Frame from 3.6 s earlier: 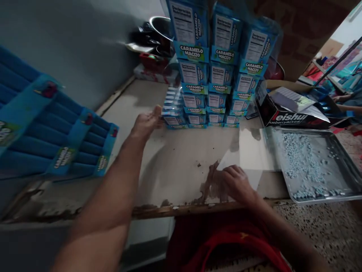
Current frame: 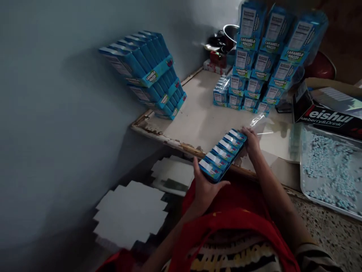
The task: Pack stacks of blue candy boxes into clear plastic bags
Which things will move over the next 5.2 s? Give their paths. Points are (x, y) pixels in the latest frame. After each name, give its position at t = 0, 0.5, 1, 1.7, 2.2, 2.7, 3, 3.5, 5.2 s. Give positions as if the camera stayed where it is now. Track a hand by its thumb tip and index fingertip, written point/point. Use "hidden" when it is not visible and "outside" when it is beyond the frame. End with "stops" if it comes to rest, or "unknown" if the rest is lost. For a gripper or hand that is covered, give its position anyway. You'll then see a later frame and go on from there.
tray of blue candy boxes: (223, 155) (224, 161) (223, 166) (223, 166) (223, 166) (218, 162) (219, 161) (221, 165) (228, 161)
clear plastic bag: (256, 127) (249, 124) (234, 130) (231, 133) (227, 126) (222, 121) (225, 124) (223, 127) (228, 157)
left hand: (226, 182)/(193, 158) (209, 180)/(213, 163) (201, 177)/(207, 169) (219, 145)/(219, 146) (214, 134)/(216, 135) (206, 135)/(209, 137) (207, 141)/(209, 137) (211, 143)/(208, 141) (221, 190)/(216, 171)
right hand: (243, 124)/(246, 129) (238, 124)/(239, 126) (230, 129)/(229, 131) (239, 146)/(239, 149) (239, 141)/(238, 144) (235, 142)/(232, 143) (234, 143)/(231, 144) (235, 149)/(231, 147) (233, 194)/(239, 169)

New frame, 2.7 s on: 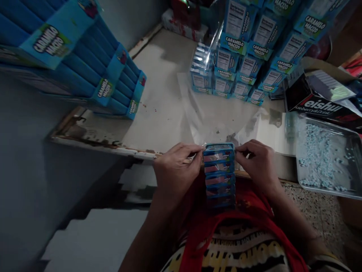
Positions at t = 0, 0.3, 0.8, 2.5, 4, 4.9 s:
tray of blue candy boxes: (219, 175) (221, 173) (220, 173) (224, 162) (201, 139) (206, 43)
clear plastic bag: (214, 117) (218, 122) (214, 123) (225, 159) (201, 135) (206, 37)
left hand: (201, 147)/(204, 149) (202, 154)/(206, 151) (203, 148)/(199, 147) (224, 201)/(214, 177) (200, 142)/(196, 131) (186, 16)/(182, 20)
right hand: (239, 150)/(235, 152) (240, 154)/(236, 156) (238, 157)/(233, 155) (239, 201)/(241, 173) (214, 151)/(216, 125) (262, 152)/(263, 146)

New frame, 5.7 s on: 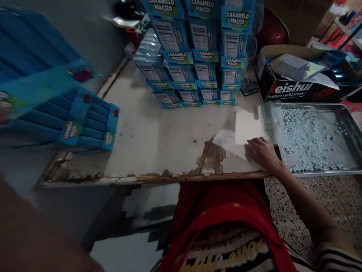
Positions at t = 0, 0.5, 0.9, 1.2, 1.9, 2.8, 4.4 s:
tray of blue candy boxes: (141, 127) (206, 142) (203, 151) (203, 178) (200, 187) (200, 187) (193, 183)
clear plastic bag: (235, 138) (241, 132) (237, 133) (234, 134) (222, 136) (206, 133) (181, 141)
right hand: (249, 149)/(247, 146) (244, 146)/(243, 138) unknown

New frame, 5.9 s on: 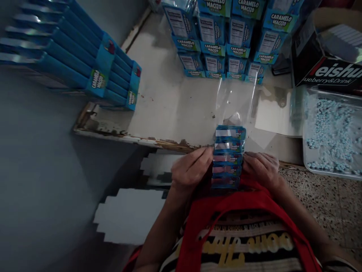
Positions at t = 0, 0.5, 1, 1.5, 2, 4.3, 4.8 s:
tray of blue candy boxes: (228, 157) (219, 159) (219, 164) (224, 159) (223, 136) outside outside
tray of blue candy boxes: (62, 49) (62, 49) (62, 49) (62, 49) (62, 49) (62, 49) (107, 86)
clear plastic bag: (235, 117) (216, 127) (221, 154) (222, 149) (222, 132) outside outside
left hand: (209, 156)/(214, 154) (203, 174)/(208, 169) (202, 210)/(213, 205) (219, 189)/(213, 159) (221, 167)/(210, 148) outside unknown
right hand: (242, 162)/(242, 160) (240, 171)/(240, 172) (243, 194)/(248, 198) (239, 189)/(239, 156) (232, 167)/(236, 142) (263, 136)/(265, 132) (272, 141)/(271, 130)

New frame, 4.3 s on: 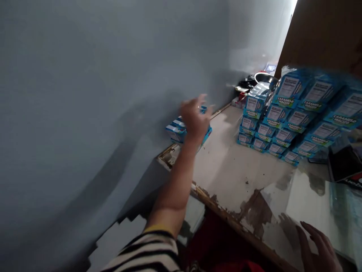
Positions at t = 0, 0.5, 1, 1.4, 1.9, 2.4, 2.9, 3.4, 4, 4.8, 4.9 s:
tray of blue candy boxes: (181, 127) (192, 148) (208, 182) (234, 220) (235, 240) stops
clear plastic bag: (280, 215) (280, 215) (281, 215) (278, 222) (293, 224) (272, 177) (256, 172) (250, 179) (244, 179) (242, 180) (240, 180)
right hand: (300, 233)/(302, 226) (311, 245)/(309, 226) (288, 234)/(282, 228) (292, 229)/(290, 228) (300, 214)/(306, 219) (261, 189)/(259, 192) (247, 188)/(248, 191) (252, 197)/(254, 201) (254, 200)/(252, 201) (254, 201)/(251, 200) (252, 201)/(249, 200)

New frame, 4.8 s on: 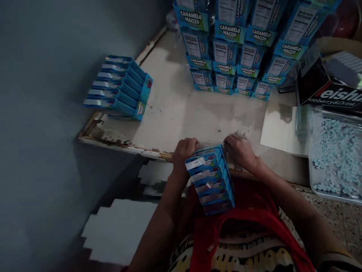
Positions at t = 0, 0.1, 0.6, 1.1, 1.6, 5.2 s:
tray of blue candy boxes: (210, 180) (210, 180) (211, 180) (211, 179) (215, 176) (214, 165)
left hand: (195, 144)/(197, 146) (194, 143)/(196, 144) (178, 163)/(186, 160) (182, 157)/(188, 157) (192, 143)/(197, 145) (201, 158)/(200, 154)
right hand: (227, 144)/(225, 144) (225, 144)/(223, 145) (223, 149)/(220, 151) (223, 148)/(220, 154) (231, 141)/(230, 147) (232, 143)/(231, 137)

